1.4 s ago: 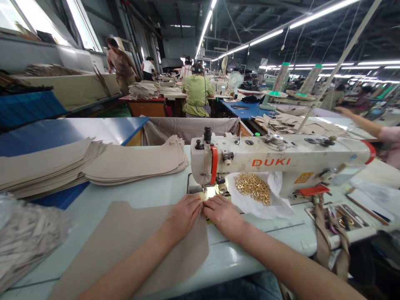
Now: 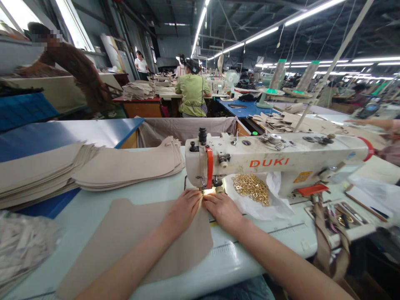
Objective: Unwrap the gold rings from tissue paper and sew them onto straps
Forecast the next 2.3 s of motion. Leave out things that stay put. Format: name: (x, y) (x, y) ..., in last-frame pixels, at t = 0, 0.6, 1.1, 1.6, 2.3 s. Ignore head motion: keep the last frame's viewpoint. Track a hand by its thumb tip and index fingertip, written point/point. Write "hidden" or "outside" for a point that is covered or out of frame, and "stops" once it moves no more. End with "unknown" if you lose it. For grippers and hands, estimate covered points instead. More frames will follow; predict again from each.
beige fabric panel: (136, 236) (135, 239) (135, 235) (140, 231) (121, 253)
left hand: (200, 198)/(205, 198) (198, 203)/(204, 199) (198, 203)/(203, 199) (200, 200)/(204, 197) (193, 213)/(199, 206)
right hand: (204, 209)/(203, 206) (203, 213)/(202, 209) (202, 210)/(202, 207) (203, 207)/(201, 205) (197, 223)/(198, 222)

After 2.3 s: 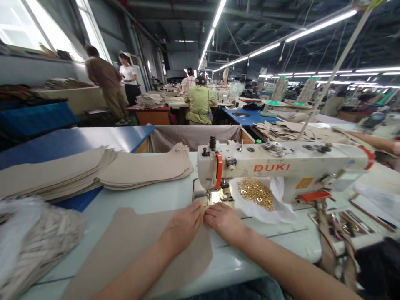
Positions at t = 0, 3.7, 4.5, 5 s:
beige fabric panel: (139, 244) (126, 251) (136, 240) (136, 240)
right hand: (205, 222)/(206, 222) (199, 229)/(193, 218) unknown

